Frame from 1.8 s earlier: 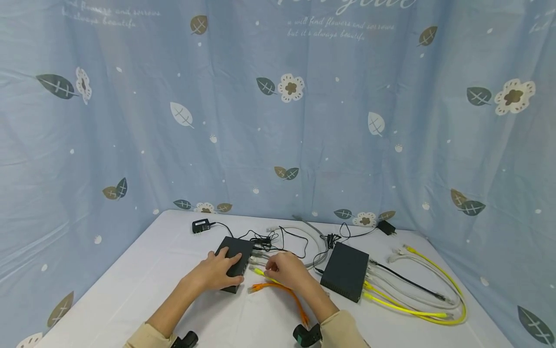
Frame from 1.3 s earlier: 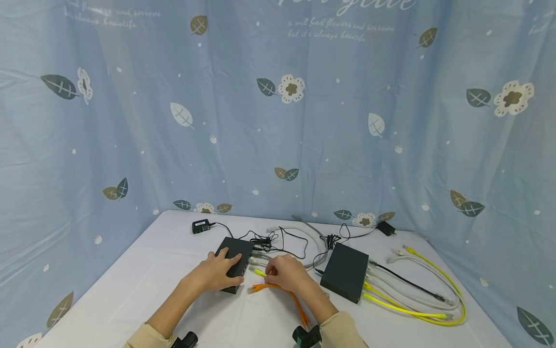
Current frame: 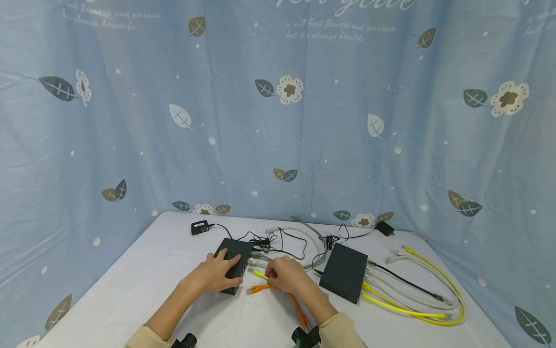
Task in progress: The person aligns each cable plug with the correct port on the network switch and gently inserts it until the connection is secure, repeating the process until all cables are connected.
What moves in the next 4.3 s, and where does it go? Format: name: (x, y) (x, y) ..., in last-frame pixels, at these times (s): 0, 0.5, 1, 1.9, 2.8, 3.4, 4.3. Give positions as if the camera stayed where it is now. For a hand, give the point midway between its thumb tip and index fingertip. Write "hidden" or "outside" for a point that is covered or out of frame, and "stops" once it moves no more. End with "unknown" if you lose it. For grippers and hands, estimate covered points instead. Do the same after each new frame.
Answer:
right hand: (264, 283) (264, 283) (264, 281) (265, 274) (259, 279) (259, 271) (255, 270)

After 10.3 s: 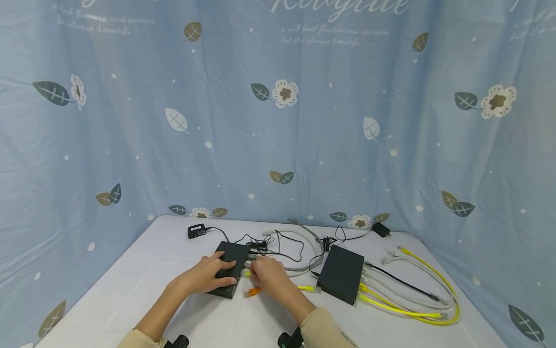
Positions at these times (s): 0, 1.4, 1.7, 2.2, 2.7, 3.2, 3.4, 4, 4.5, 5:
orange network cable: (254, 292) (254, 292) (254, 292) (254, 292) (254, 292) (254, 292) (254, 292) (254, 292) (254, 292) (297, 316)
right hand: (249, 279) (248, 278) (248, 277) (248, 278) (247, 278) (246, 282) (246, 282) (250, 281) (251, 287) (250, 295)

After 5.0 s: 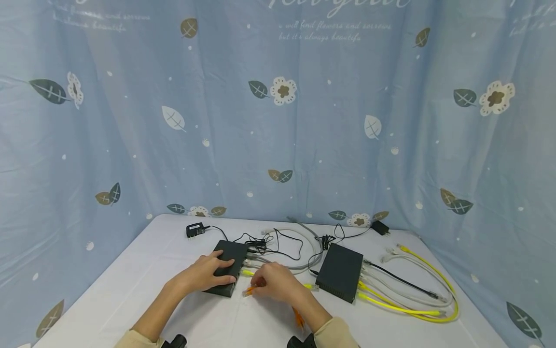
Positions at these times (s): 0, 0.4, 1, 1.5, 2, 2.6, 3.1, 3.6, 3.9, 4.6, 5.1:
orange network cable: (296, 313) (296, 313) (295, 313) (289, 309) (284, 307) (280, 307) (279, 305) (275, 305) (273, 304) (273, 305) (269, 309)

